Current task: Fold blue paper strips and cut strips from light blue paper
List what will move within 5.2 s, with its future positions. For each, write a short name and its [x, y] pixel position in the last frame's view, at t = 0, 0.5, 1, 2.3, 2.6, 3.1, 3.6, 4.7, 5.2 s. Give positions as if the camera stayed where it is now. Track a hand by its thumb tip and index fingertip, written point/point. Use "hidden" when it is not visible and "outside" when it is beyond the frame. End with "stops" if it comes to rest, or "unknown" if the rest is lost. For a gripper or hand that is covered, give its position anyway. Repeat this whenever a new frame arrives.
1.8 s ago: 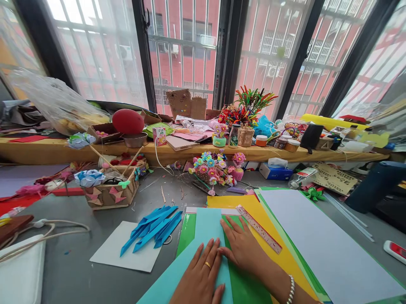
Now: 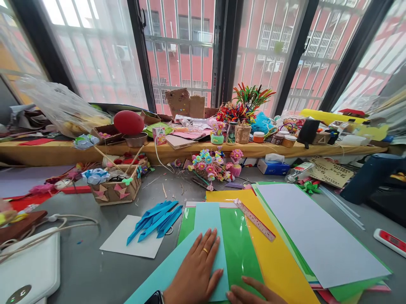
light blue paper sheet: hidden [191, 252] [189, 252] [200, 250] [206, 246] [229, 259] [224, 252] [235, 258] [235, 261]

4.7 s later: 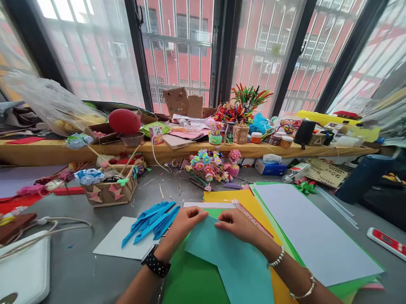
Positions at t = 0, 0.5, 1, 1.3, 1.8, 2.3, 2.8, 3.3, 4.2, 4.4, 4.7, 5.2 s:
light blue paper sheet: [233, 260] [234, 263] [238, 261] [239, 263] [229, 263] [220, 266] [214, 257] [222, 263] [230, 258] [234, 257] [227, 264] [215, 255]
left hand: [208, 213]/[207, 220] [204, 227]/[201, 232] [206, 224]/[202, 233] [208, 225]/[203, 233] [201, 227]/[199, 229] [207, 233]/[204, 238] [200, 228]/[196, 234] [202, 228]/[198, 235] [190, 216]/[187, 224] [195, 212]/[195, 218] [208, 231]/[207, 234] [198, 228]/[197, 232]
right hand: [216, 225]/[217, 228] [214, 234]/[216, 237] [217, 231]/[218, 236] [212, 227]/[210, 232] [228, 234]/[224, 237] [228, 235]/[224, 239] [242, 214]/[241, 220] [213, 235]/[213, 240] [222, 230]/[225, 238] [223, 230]/[227, 238] [223, 232]/[226, 241] [243, 212]/[243, 220]

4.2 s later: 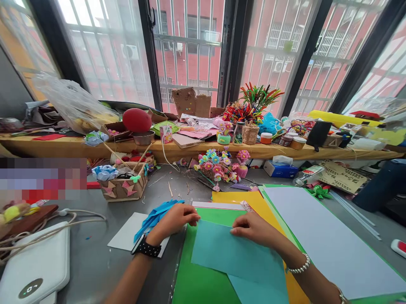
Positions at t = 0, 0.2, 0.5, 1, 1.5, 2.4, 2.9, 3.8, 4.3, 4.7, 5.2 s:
light blue paper sheet: [241, 260] [245, 260] [238, 266] [225, 257] [233, 260] [228, 238] [206, 218] [220, 207] [222, 205] [219, 195] [221, 185]
left hand: [200, 215]/[196, 223] [204, 212]/[205, 218] [218, 232]/[217, 234] [208, 228]/[207, 231] [203, 223]/[198, 232] [213, 214]/[217, 221] unknown
right hand: [232, 232]/[235, 239] [234, 231]/[237, 240] [234, 234]/[237, 243] [253, 214]/[253, 223] [232, 230]/[233, 237] [240, 213]/[239, 221] [224, 196]/[221, 193] [244, 167]/[250, 148] [247, 174]/[249, 150] [238, 176]/[240, 155] [231, 167]/[227, 153]

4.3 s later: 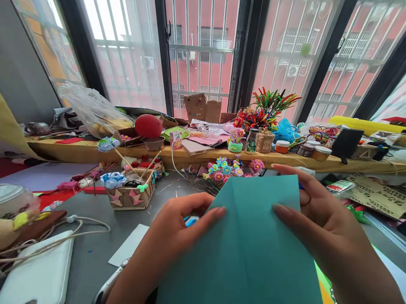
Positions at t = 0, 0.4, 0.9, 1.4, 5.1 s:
light blue paper sheet: [244, 245] [240, 229] [243, 217] [245, 222] hidden
left hand: [225, 210]/[226, 219] [220, 195]/[226, 191] [225, 203]/[233, 190] [221, 212]/[233, 201] unknown
right hand: [279, 204]/[277, 169] [264, 204]/[266, 175] [258, 194]/[252, 174] [251, 212]/[242, 206] unknown

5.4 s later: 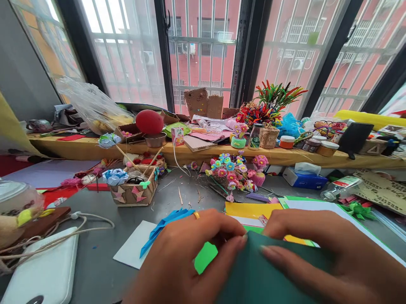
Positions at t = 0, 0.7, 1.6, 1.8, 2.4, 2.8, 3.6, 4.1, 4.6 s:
light blue paper sheet: [260, 274] [264, 270] [257, 234] [259, 236] [263, 242] [263, 242] [266, 250] [266, 250] [264, 259]
left hand: [233, 236]/[247, 242] [238, 226]/[247, 234] [235, 214]/[244, 204] [238, 214]/[245, 201] [242, 221]/[245, 208] [238, 221]/[245, 209] [241, 228]/[249, 213] [243, 231]/[246, 210] [233, 230]/[248, 220]

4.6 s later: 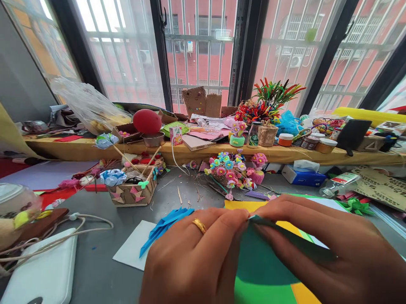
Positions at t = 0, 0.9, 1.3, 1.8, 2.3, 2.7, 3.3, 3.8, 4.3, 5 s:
light blue paper sheet: [261, 258] [267, 273] [270, 277] [256, 250] [239, 230] [247, 238] [240, 231] [219, 270] [213, 289] outside
pink ruler: hidden hidden hidden hidden [303, 272] [298, 261] [294, 253] [292, 250] [286, 242] [274, 247]
left hand: [230, 229]/[245, 218] [233, 229]/[246, 231] [239, 232]/[254, 241] [218, 201]/[227, 204] [196, 187]/[202, 185] [198, 195]/[208, 194] [207, 190]/[211, 185] [222, 222]/[220, 222] [226, 232]/[224, 228] [233, 243]/[234, 229]
right hand: [268, 228]/[254, 228] [254, 243]/[256, 245] [257, 242]/[263, 248] [267, 204]/[261, 190] [263, 209]/[250, 195] [263, 191]/[255, 184] [265, 188]/[252, 185] [276, 223]/[279, 234] [302, 253]/[297, 256] [290, 269]/[283, 270]

